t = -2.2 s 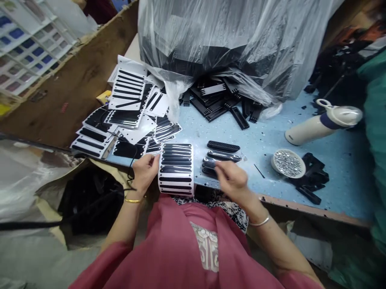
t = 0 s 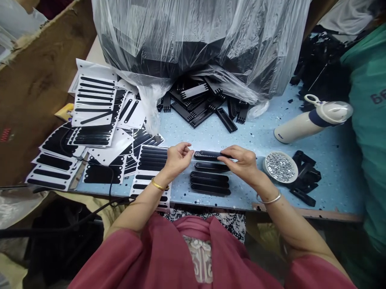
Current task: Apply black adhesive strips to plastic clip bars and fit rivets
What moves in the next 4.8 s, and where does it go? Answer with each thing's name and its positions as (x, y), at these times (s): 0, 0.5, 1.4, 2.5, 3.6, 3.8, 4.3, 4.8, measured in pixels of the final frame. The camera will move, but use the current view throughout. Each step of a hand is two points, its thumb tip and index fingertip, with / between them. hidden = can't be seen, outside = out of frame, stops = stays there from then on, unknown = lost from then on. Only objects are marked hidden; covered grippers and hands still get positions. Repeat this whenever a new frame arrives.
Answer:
left hand: (195, 152)/(194, 149) (197, 157)/(198, 153) (197, 157)/(198, 153) (198, 152)/(198, 154) (204, 156)/(205, 150) (212, 159)/(212, 154) (218, 160)/(217, 160) (218, 162)/(216, 159)
right hand: (219, 157)/(217, 156) (214, 155)/(213, 153) (212, 156)/(211, 156) (214, 157)/(212, 155) (231, 157)/(229, 152) (230, 155)/(228, 152) (253, 177)/(250, 176) (252, 173)/(249, 172)

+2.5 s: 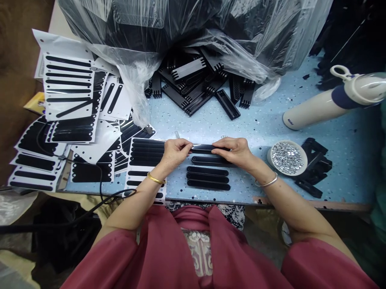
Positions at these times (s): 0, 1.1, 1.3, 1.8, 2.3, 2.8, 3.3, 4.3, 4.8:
thin metal pick tool: hidden hidden hidden (251, 165) (252, 159) (247, 162) (226, 149) hidden hidden
left hand: (194, 145)/(194, 147) (201, 150)/(201, 142) (210, 152)/(209, 147) (216, 152)/(215, 152) (217, 154)/(214, 152) (215, 154)/(212, 152) stops
right hand: (212, 150)/(210, 148) (231, 149)/(229, 144) (230, 147)/(228, 143) (255, 169)/(252, 167) (254, 165)/(251, 163) (251, 162)/(250, 165) (220, 151)/(226, 149) (225, 143)/(226, 149) (221, 144)/(224, 150)

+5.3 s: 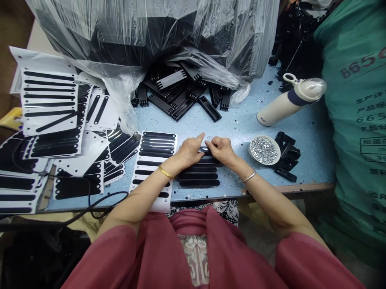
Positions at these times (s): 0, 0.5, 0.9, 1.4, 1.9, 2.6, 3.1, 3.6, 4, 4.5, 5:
bunch of black clip bars with glossy strips: (200, 169) (200, 169) (200, 169) (200, 169) (200, 169) (198, 169) (197, 163) (191, 172) (134, 259) outside (82, 251)
left hand: (201, 153)/(203, 134) (200, 152)/(203, 134) (200, 154)/(206, 138) (197, 147)/(198, 147) (201, 145)/(195, 151) (195, 188)/(192, 181) (191, 175)/(184, 161) (198, 179)/(190, 172) (124, 286)/(129, 253) outside (82, 250)/(55, 246)
right hand: (206, 141)/(214, 151) (201, 146)/(208, 151) (211, 138)/(211, 145) (203, 150)/(206, 150) (208, 149)/(207, 151) (199, 173)/(208, 166) (200, 169)/(205, 153) (193, 182)/(196, 166) (145, 273)/(141, 237) outside (109, 281)/(111, 285)

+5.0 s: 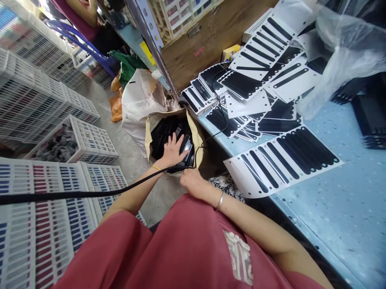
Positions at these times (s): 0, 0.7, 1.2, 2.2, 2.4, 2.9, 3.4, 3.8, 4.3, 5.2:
white sheet of black adhesive strips: (282, 161) (282, 161) (282, 161) (282, 161) (282, 161) (282, 161) (282, 161) (282, 161) (282, 161) (289, 152)
black plastic clip bar: outside outside outside outside outside outside outside (385, 197) (377, 197) (366, 200)
black plastic clip bar: hidden hidden hidden outside outside outside outside outside outside (367, 192)
left hand: (186, 150)/(181, 135) (186, 163)/(184, 147) (193, 142)/(181, 126) outside/(382, 140) (381, 143)/(370, 144) outside/(379, 134) outside/(363, 154) outside/(365, 178) (357, 187)/(358, 180) (316, 159)/(333, 134)
right hand: (187, 181)/(185, 184) (186, 181)/(184, 182) (214, 198)/(212, 197) outside outside outside outside outside (359, 203)/outside outside

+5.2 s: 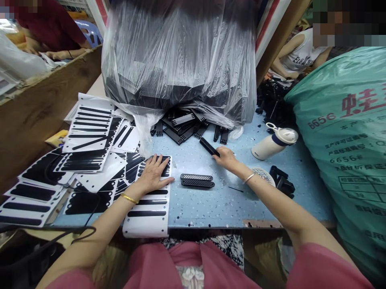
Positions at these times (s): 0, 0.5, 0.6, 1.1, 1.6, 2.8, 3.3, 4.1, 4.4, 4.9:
black plastic clip bar: (209, 147) (199, 159) (199, 161) (198, 168) (196, 174) stops
black plastic clip bar: hidden hidden hidden hidden hidden (194, 156) (196, 170) stops
black plastic clip bar: hidden hidden hidden hidden hidden hidden hidden (198, 148) (197, 160) (196, 162)
left hand: (173, 178)/(169, 158) (191, 149)/(190, 152) (194, 153)/(192, 154) (189, 167)/(190, 164) (184, 150)/(179, 145) (179, 156)/(188, 149) (186, 141)/(183, 138) (184, 156)/(187, 151) (184, 157)/(186, 152) (183, 161)/(186, 158)
right hand: (214, 155)/(215, 153) (211, 164)/(208, 159) (211, 164)/(209, 159) (209, 170)/(209, 167) (211, 167)/(210, 169) (204, 163)/(200, 159) (207, 162)/(205, 164) (210, 141)/(208, 147) (207, 162)/(207, 159) (206, 166)/(206, 160)

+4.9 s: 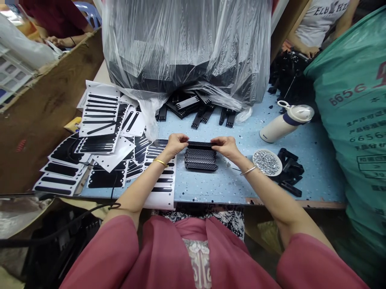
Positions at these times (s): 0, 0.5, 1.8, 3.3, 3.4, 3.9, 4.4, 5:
black plastic clip bar: (200, 145) (202, 148) (201, 154) stops
left hand: (187, 144)/(190, 141) (189, 144)/(192, 142) (186, 153)/(189, 150) (165, 164)/(164, 158) (165, 164)/(164, 158) (165, 165)/(165, 159) (172, 170)/(172, 163) (189, 161)/(195, 154)
right hand: (210, 148)/(210, 143) (218, 138)/(213, 141) (249, 155)/(248, 152) (272, 161)/(268, 158) (269, 163)/(267, 160) (267, 159)/(266, 160) (263, 155)/(263, 155) (201, 164)/(202, 163)

